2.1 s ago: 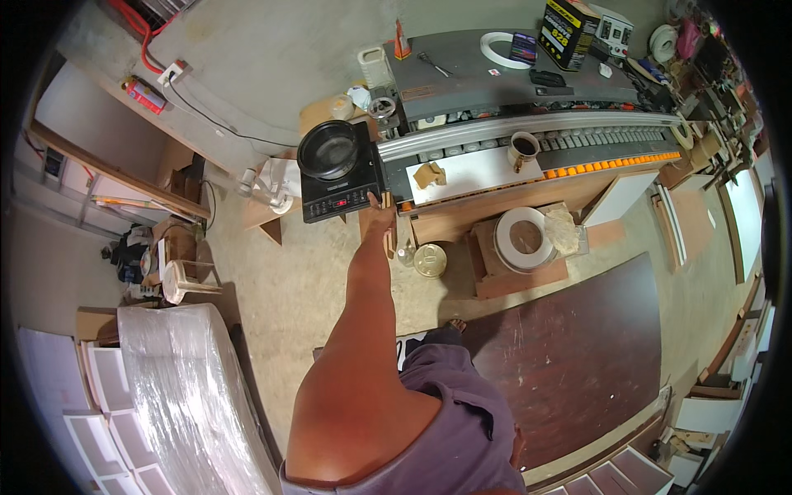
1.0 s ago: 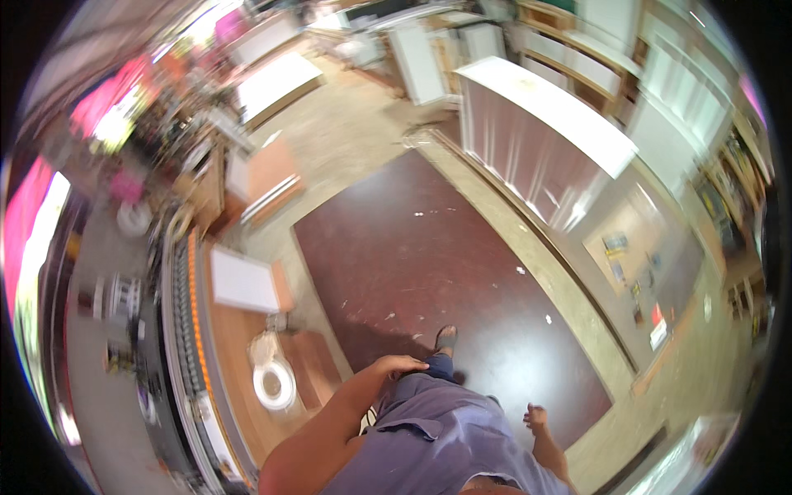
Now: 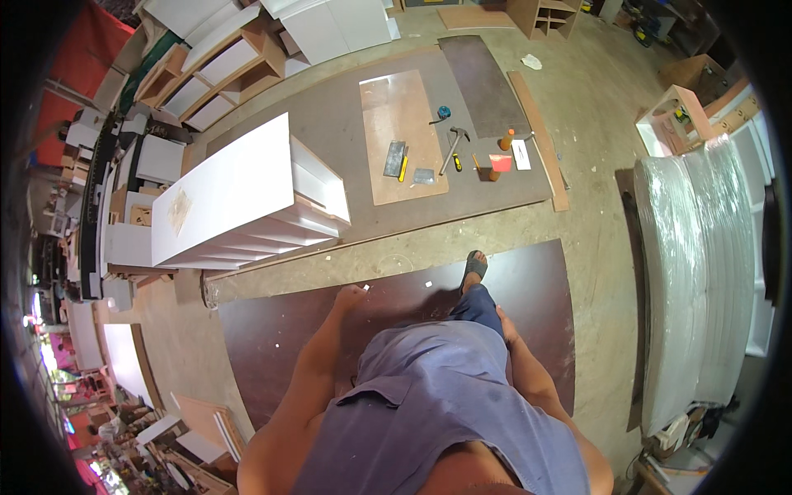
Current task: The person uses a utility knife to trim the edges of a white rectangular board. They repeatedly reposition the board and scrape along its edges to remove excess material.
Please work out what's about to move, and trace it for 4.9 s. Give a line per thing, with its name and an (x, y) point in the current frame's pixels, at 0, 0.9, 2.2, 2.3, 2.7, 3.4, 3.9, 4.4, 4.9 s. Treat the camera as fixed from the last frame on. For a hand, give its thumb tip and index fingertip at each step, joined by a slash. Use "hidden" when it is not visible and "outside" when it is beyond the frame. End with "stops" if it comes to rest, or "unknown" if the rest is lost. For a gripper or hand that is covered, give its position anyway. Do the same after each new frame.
metal file with yellow and black handle: (455, 157) (455, 157) (454, 153) (457, 153) (456, 145) (494, 234) (301, 316) (306, 426) (253, 399)
left hand: (368, 294)/(363, 297) (478, 227)/(472, 229) (481, 184)/(478, 185) (480, 185)/(476, 185) (475, 178)/(468, 180) (405, 251)/(404, 258) (318, 306)/(332, 304) (328, 423)/(338, 427) (264, 386)/(268, 386)
right hand: (497, 304)/(488, 310) (471, 201)/(474, 210) (458, 173)/(464, 168) (460, 172)/(467, 167) (463, 159)/(466, 163) (514, 243)/(517, 242) (340, 327)/(339, 323) (232, 247)/(237, 254) (255, 217)/(253, 221)

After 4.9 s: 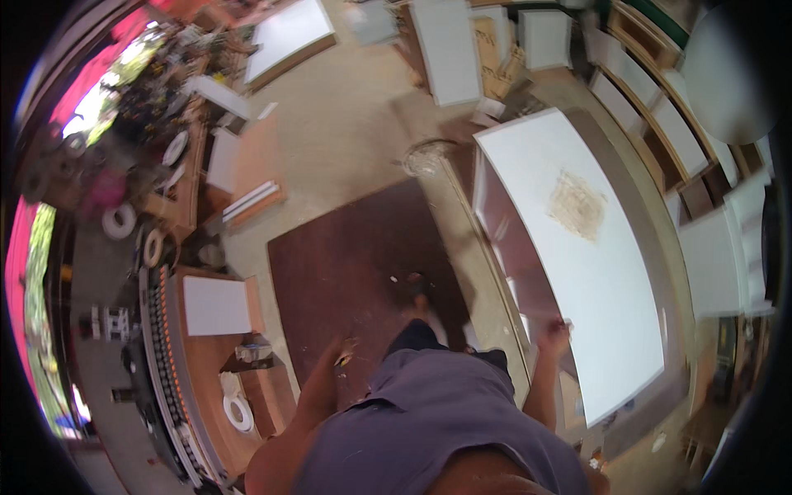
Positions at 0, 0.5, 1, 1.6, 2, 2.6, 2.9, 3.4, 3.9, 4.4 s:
metal file with yellow and black handle: (345, 355) (357, 229) (330, 218) (385, 121) (460, 97) (486, 146) (491, 149) stops
left hand: (362, 348)/(362, 344) (365, 232)/(359, 239) (342, 219)/(337, 227) (378, 124)/(376, 127) (448, 98)/(448, 99) (483, 133)/(488, 139) (489, 137)/(493, 137) (491, 143)/(496, 145) stops
right hand: (569, 324)/(565, 322) (575, 329)/(570, 320) (496, 174)/(489, 177) (492, 173)/(487, 175) (482, 161)/(482, 164) (476, 159)/(481, 162) (473, 167)/(483, 165) stops

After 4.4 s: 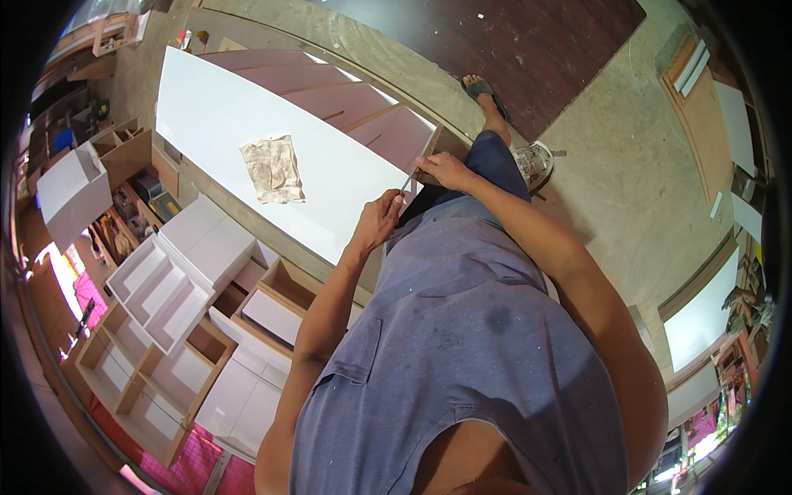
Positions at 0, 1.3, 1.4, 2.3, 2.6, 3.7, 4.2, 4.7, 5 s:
metal file with yellow and black handle: (406, 184) (411, 180) (410, 177) (364, 182) (382, 183) (369, 159) (373, 155) (373, 158) (380, 163)
left hand: (402, 195)/(403, 196) (408, 191)/(398, 199) (409, 189)/(398, 198) (366, 199)/(382, 199) (389, 198)/(395, 202) (375, 172)/(379, 183) (379, 163)/(386, 179) (378, 168)/(386, 184) (386, 171)/(393, 188)
right hand: (416, 161)/(420, 167) (416, 155)/(423, 168) (416, 153)/(423, 166) (412, 183)/(423, 173) (417, 186)/(419, 178) (354, 141)/(367, 152) (356, 135)/(367, 145) (355, 138)/(359, 137) (357, 138)/(355, 129)

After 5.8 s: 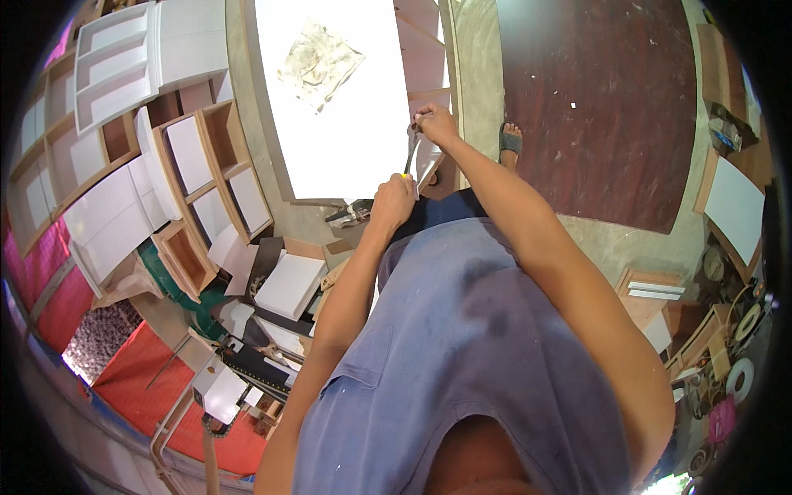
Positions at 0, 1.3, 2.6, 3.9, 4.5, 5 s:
metal file with yellow and black handle: (410, 160) (409, 180) (396, 159) (412, 192) stops
thin white edge-banding offcut: hidden (422, 174) (412, 187) (565, 99) stops
left hand: (409, 180)/(400, 193) (409, 196)/(397, 209) (392, 184)/(387, 182) (401, 205)/(395, 207) stops
right hand: (415, 121)/(417, 119) (418, 143)/(424, 142) (420, 177)/(420, 171) (437, 188)/(427, 172) (444, 189)/(428, 171) (438, 186)/(426, 168)

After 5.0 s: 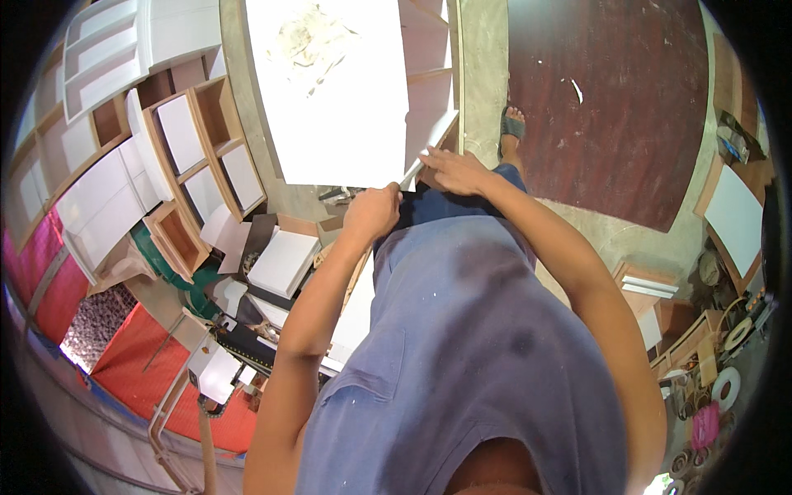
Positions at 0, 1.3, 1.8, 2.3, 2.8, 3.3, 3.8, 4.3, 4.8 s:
metal file with yellow and black handle: (408, 178) (412, 179) (415, 178) (416, 176) (411, 175) (413, 178) (394, 168) (379, 156) (372, 115)
left hand: (400, 198)/(392, 197) (402, 196)/(394, 195) (406, 197)/(398, 195) (407, 194)/(400, 192) (403, 194)/(394, 192) (403, 192)/(395, 191) (389, 180)/(385, 178) (373, 176)/(373, 172) (389, 132)/(374, 139)
right hand: (436, 173)/(424, 154) (442, 175)/(428, 159) (449, 179)/(431, 153) (448, 177)/(432, 154) (446, 178)/(428, 152) (445, 180)/(427, 155) (456, 139)/(459, 124) (412, 178)/(418, 177) (590, 190)/(590, 186)

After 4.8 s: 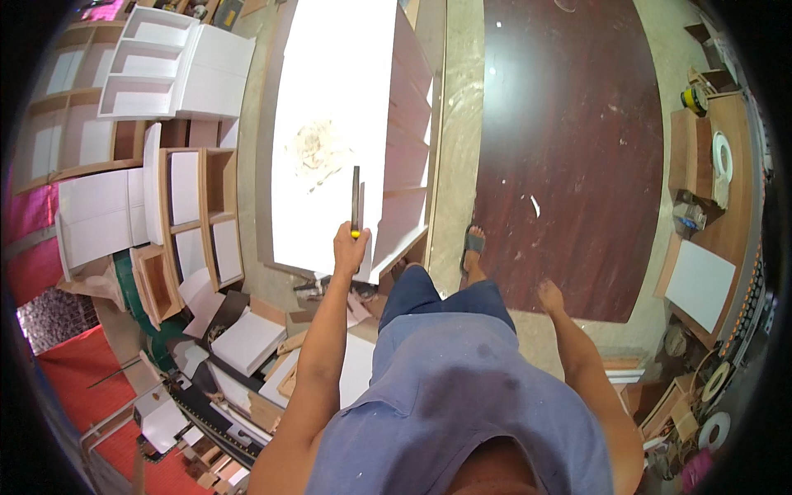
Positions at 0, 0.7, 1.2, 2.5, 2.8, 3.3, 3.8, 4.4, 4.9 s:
metal file with yellow and black handle: (355, 215) (343, 142) (301, 117) (394, 3) (396, 3) (399, 2) (398, 4) (400, 9) (395, 20)
left hand: (365, 231)/(353, 235) (365, 150)/(362, 155) (325, 116)/(320, 122) outside/(382, 5) outside/(383, 9) outside/(384, 8) (394, 2)/(384, 13) (396, 7)/(388, 21) (392, 12)/(383, 27)
right hand: (535, 288)/(536, 286) (490, 110)/(491, 114) (398, 12)/(403, 15) (399, 7)/(397, 12) outside/(399, 12) outside/(402, 15) outside/(403, 13) (405, 3)/(410, 18) (407, 7)/(408, 11)

